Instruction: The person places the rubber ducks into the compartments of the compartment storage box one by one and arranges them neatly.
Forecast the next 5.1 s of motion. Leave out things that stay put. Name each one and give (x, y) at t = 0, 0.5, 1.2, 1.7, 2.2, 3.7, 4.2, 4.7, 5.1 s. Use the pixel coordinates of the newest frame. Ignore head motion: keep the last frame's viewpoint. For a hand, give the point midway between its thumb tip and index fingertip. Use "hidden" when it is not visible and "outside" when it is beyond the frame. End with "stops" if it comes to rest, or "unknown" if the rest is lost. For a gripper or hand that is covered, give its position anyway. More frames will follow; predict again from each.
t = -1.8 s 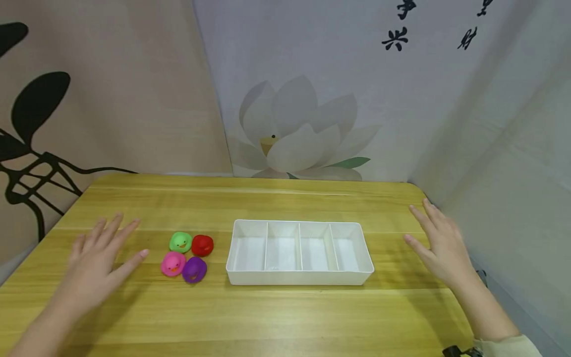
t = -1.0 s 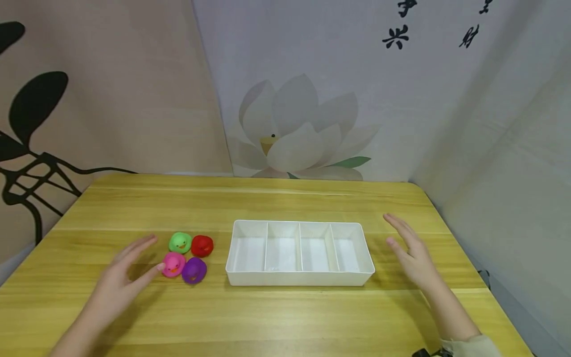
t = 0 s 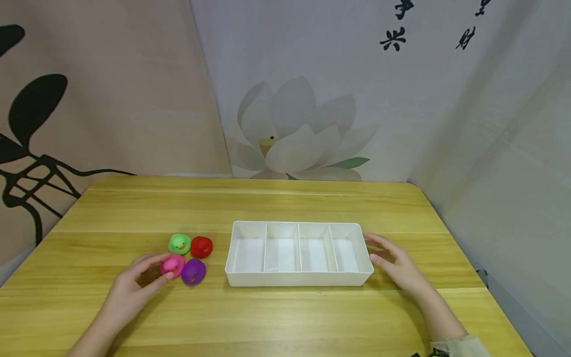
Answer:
pink rubber duck: (173, 266) (173, 266) (171, 265) (170, 263) (181, 259) (255, 249) (279, 247) (305, 246) (325, 246)
left hand: (168, 265) (169, 264) (164, 261) (163, 259) (175, 257) (253, 249) (278, 246) (304, 245) (324, 245)

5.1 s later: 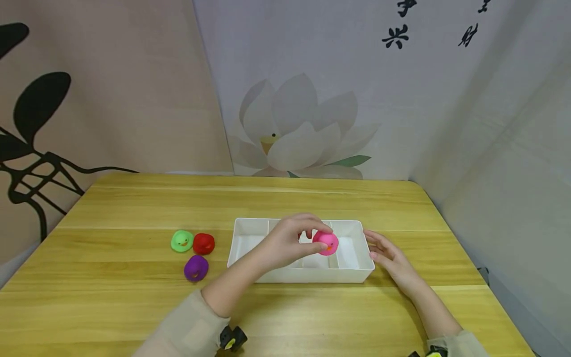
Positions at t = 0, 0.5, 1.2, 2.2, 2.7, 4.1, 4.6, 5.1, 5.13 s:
pink rubber duck: (326, 243) (338, 241) (346, 242) (347, 249) stops
left hand: (324, 242) (337, 240) (345, 240) (348, 247) (346, 249) (344, 241) (331, 242) (304, 247) (302, 247)

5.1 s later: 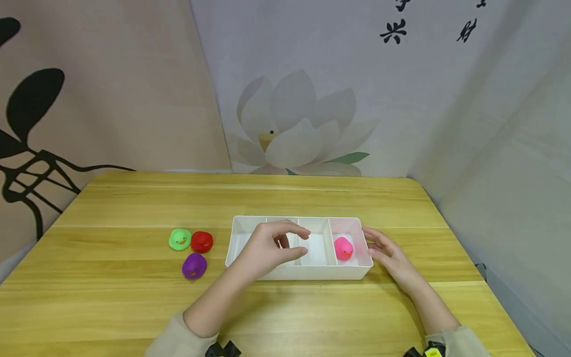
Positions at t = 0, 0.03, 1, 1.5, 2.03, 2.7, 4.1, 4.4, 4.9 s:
purple rubber duck: (194, 266) (194, 266) (194, 266) (194, 266) (194, 266) (193, 266) (191, 266) (194, 262) (211, 255)
left hand: (303, 243) (301, 244) (238, 256) (204, 255) (188, 254) (187, 262) (188, 264) (190, 260) (203, 255)

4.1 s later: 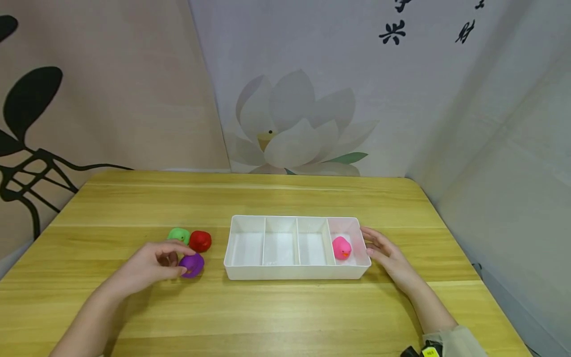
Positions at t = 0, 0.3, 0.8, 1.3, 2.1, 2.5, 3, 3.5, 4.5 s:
purple rubber duck: (191, 265) (194, 261) (211, 254) (238, 243) (287, 233) (304, 232) (314, 236) (313, 241) (312, 245)
left hand: (187, 263) (189, 259) (203, 254) (230, 243) (280, 232) (299, 231) (310, 235) (309, 240) (310, 244)

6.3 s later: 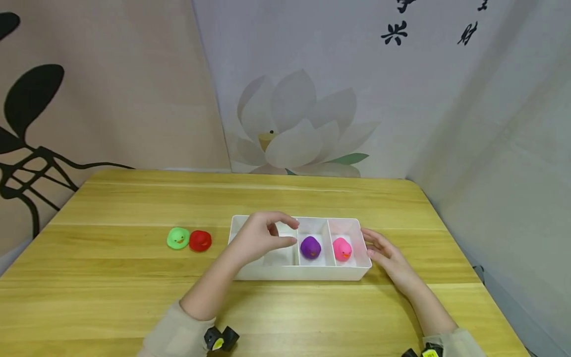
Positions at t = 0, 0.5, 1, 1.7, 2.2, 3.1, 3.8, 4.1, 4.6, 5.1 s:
green rubber duck: (178, 238) (178, 238) (178, 238) (178, 238) (178, 238) (179, 238) (174, 232) (178, 229) (196, 228) (220, 231)
left hand: (292, 235) (254, 235) (215, 237) (177, 232) (169, 233) (172, 235) (168, 229) (171, 226) (189, 226) (213, 232)

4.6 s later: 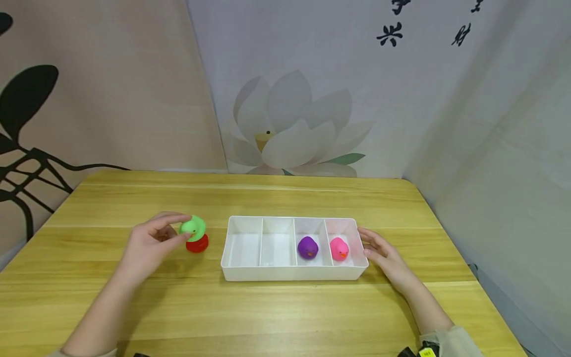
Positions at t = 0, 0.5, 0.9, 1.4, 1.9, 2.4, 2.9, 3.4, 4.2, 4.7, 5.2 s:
green rubber duck: (193, 229) (217, 232) (243, 233) (262, 234) (273, 236) (275, 244) stops
left hand: (186, 227) (211, 233) (237, 234) (257, 235) (269, 236) (272, 242) (274, 244) (275, 247) (273, 241) (264, 239) (240, 239)

